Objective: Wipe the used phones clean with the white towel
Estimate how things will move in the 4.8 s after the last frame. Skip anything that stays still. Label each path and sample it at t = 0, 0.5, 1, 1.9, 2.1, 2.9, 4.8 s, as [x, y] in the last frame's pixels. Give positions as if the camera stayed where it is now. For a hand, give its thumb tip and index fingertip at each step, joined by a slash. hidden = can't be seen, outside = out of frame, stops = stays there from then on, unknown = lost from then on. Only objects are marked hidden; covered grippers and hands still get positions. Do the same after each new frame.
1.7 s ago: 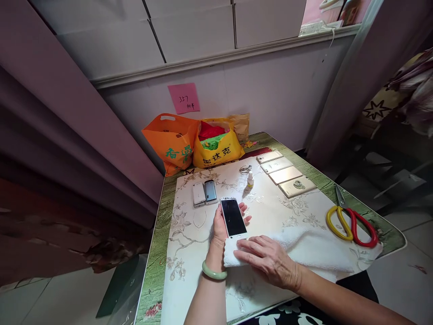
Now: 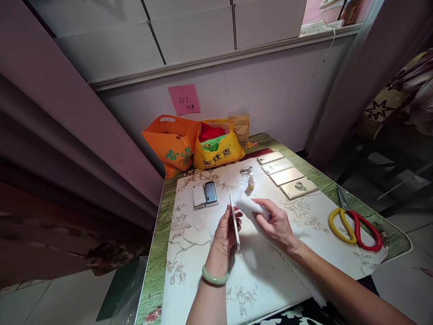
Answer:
white smartphone: [235, 223] [241, 233] [240, 226] [237, 216] [239, 215] stops
white towel: [271, 238] [280, 248] [262, 253] [260, 228] [290, 242] [290, 240] [285, 238]
left hand: [231, 206]/[238, 207] [240, 212]/[241, 208] unknown
right hand: [259, 216]/[251, 204] [255, 211]/[241, 203] [271, 259]/[250, 252] [263, 230]/[252, 217] [246, 240]/[234, 234] [247, 244]/[234, 236] [245, 235]/[235, 231]

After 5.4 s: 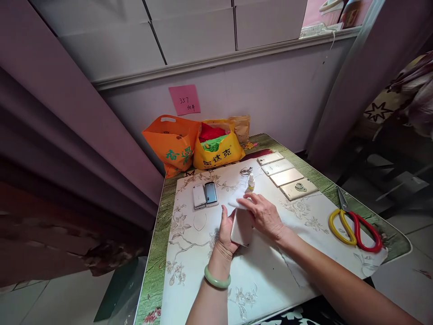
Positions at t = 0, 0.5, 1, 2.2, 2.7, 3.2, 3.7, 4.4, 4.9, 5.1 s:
white smartphone: [242, 225] [243, 223] [243, 222] [234, 216] [243, 222] [237, 220] [240, 219] [239, 219] stops
white towel: [281, 247] [286, 241] [280, 243] [294, 244] [279, 244] [295, 245] [298, 241] [293, 241] [291, 232] [273, 234]
right hand: [248, 206]/[238, 201] [240, 247]/[228, 240] [254, 199]/[245, 190] [252, 248]/[234, 240] [257, 202]/[250, 189] [248, 254]/[235, 247] [253, 238]/[243, 229] [248, 246]/[235, 235] [252, 207]/[250, 196] [253, 203]/[251, 197]

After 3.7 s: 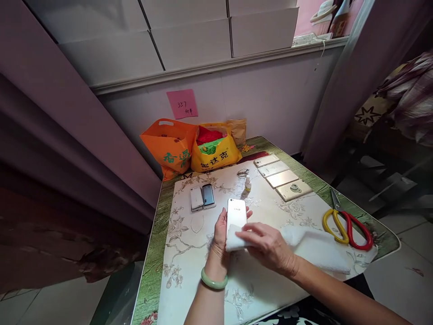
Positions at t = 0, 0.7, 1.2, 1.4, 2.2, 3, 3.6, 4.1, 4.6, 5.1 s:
white towel: [292, 240] [288, 241] [286, 233] [270, 234] [287, 227] [287, 229] [285, 233] [285, 227] [288, 232] [289, 235]
left hand: [227, 208]/[243, 205] [226, 209]/[242, 207] [226, 208]/[239, 206] [225, 208]/[239, 207] [223, 211]/[241, 210] [229, 213]/[243, 211] [231, 213]/[245, 211] [233, 215]/[245, 214] [230, 213]/[245, 211] [230, 213]/[243, 211]
right hand: [249, 238]/[239, 230] [245, 247]/[233, 236] [249, 208]/[246, 197] [250, 204]/[247, 198] [243, 247]/[236, 237] [249, 249]/[238, 245] [251, 252]/[240, 250] [246, 239]/[235, 233] [249, 228]/[240, 223] [249, 219]/[241, 213]

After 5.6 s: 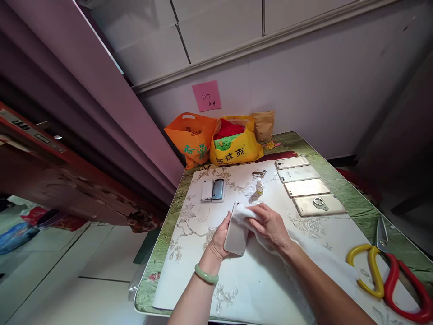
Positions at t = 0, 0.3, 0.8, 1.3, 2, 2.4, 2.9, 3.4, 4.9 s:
white towel: [294, 242] [295, 244] [287, 253] [291, 246] [278, 260] [276, 261] [278, 266] [274, 258] [283, 243]
left hand: [232, 212]/[248, 220] [237, 217]/[251, 224] [231, 212]/[245, 215] [231, 214]/[243, 215] [230, 212]/[244, 215] [234, 214]/[247, 219] [227, 210]/[246, 210] [237, 217]/[248, 221] [235, 214]/[249, 214]
right hand: [250, 218]/[245, 210] [249, 219]/[243, 208] [246, 228]/[240, 220] [236, 246]/[229, 231] [243, 226]/[247, 221] [248, 215]/[245, 207] [240, 262]/[234, 246] [250, 215]/[247, 203] [257, 214]/[255, 210]

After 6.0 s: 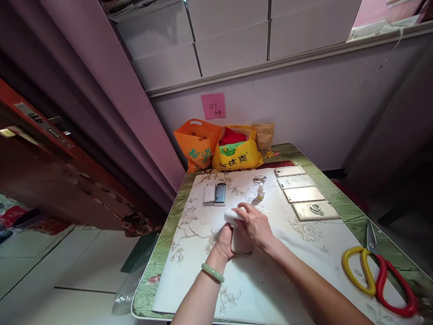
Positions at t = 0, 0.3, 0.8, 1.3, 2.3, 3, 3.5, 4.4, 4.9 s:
white smartphone: [242, 237] [242, 231] [239, 226] [239, 226] [241, 234] [239, 224] [239, 233] [240, 249] [241, 249]
white towel: [277, 248] [271, 245] [260, 264] [264, 270] [268, 256] [258, 254] [253, 254] [252, 241] [254, 240]
left hand: [238, 216]/[248, 220] [235, 213]/[252, 219] [228, 213]/[245, 212] [233, 214]/[246, 217] [237, 216]/[247, 221] [232, 214]/[247, 220] unknown
right hand: [240, 218]/[232, 211] [253, 206]/[250, 205] [255, 248]/[260, 255] [240, 230]/[233, 222] [243, 217]/[238, 208] [239, 228]/[241, 223] [244, 232]/[247, 235] [243, 210]/[243, 214] [244, 208]/[247, 217]

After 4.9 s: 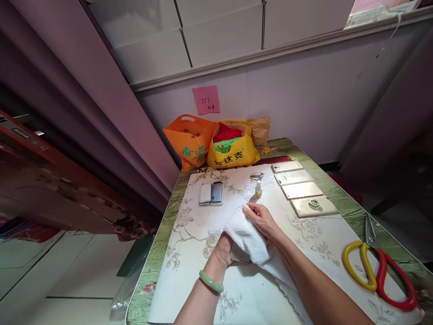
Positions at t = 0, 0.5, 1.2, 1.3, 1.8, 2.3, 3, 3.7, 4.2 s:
white smartphone: [239, 253] [239, 254] [240, 258] [240, 258] [240, 259] [234, 228] [235, 231] [238, 232] [237, 228]
white towel: [254, 242] [254, 243] [255, 245] [255, 245] [255, 246] [268, 229] [285, 250] [291, 244] [295, 259]
left hand: [240, 225]/[252, 217] [240, 226]/[252, 220] [242, 229]/[253, 222] [243, 229]/[253, 222] [244, 228]/[253, 222] [223, 214]/[240, 210] [228, 215]/[241, 216] [229, 215]/[244, 218] [226, 214]/[245, 217]
right hand: [242, 209]/[245, 217] [242, 211]/[243, 215] [243, 211]/[249, 220] [244, 211]/[250, 220] [245, 210]/[251, 220] [279, 195]/[276, 204] [235, 231]/[234, 218] [240, 229]/[233, 221] [243, 264]/[234, 258]

